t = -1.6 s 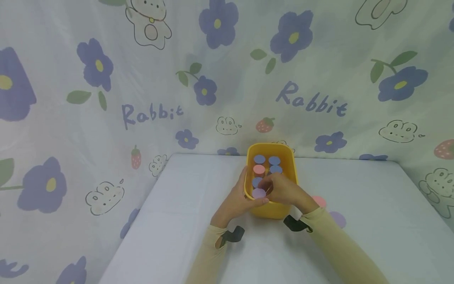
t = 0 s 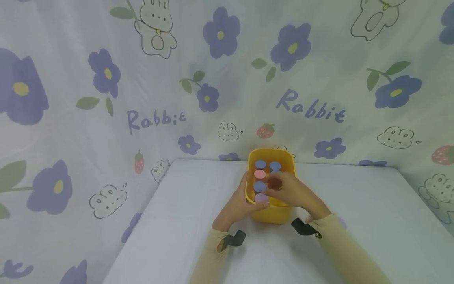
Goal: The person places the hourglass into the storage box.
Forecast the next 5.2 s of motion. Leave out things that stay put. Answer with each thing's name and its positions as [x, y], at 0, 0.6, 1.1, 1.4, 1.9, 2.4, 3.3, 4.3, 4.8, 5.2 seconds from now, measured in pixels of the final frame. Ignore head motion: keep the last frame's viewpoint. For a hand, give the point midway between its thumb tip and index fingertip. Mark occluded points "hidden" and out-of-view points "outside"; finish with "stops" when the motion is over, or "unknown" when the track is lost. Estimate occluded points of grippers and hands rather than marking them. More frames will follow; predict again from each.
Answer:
pink hourglass: [318, 210] [318, 210] [318, 210] [318, 210] [320, 214] [319, 212] [319, 203] [320, 192] [318, 191] [313, 191]
right hand: [257, 190] [298, 180] [304, 190] [305, 200] [308, 211] [307, 212] [304, 200] [308, 184] [307, 182] [305, 181]

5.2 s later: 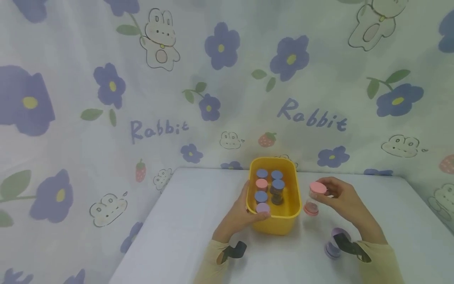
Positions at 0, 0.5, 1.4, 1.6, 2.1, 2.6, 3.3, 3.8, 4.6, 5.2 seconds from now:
pink hourglass: [314, 199] [312, 193] [297, 170] [289, 171] [279, 181] [276, 187] [274, 195] [275, 199] stops
right hand: [307, 190] [305, 183] [289, 160] [280, 163] [271, 171] [267, 181] [265, 191] [267, 196] stops

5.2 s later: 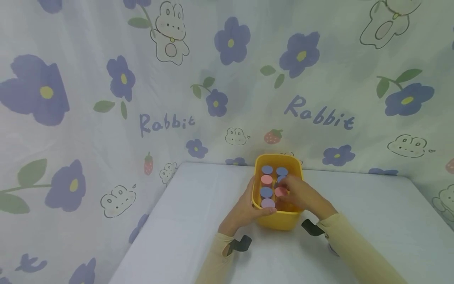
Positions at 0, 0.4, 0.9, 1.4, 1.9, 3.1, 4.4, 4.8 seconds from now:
purple hourglass: [333, 251] [333, 251] [333, 251] [333, 251] [333, 251] [346, 236] [344, 226] [342, 223]
right hand: [271, 195] [290, 184] [324, 195] [338, 215] [335, 223] [333, 233] [333, 220] [332, 217]

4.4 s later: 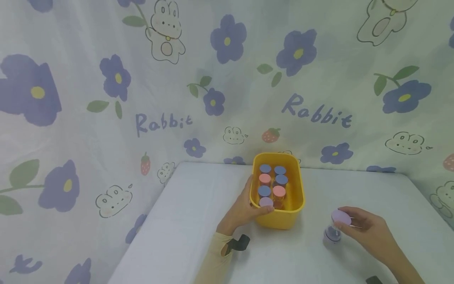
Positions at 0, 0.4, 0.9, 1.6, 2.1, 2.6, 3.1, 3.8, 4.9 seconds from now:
purple hourglass: [337, 226] [335, 223] [335, 221] [330, 214] [321, 201] [315, 190] [303, 182] [286, 196] [281, 203]
right hand: [331, 219] [329, 215] [329, 213] [323, 204] [315, 190] [309, 180] [298, 171] [275, 190] [272, 205]

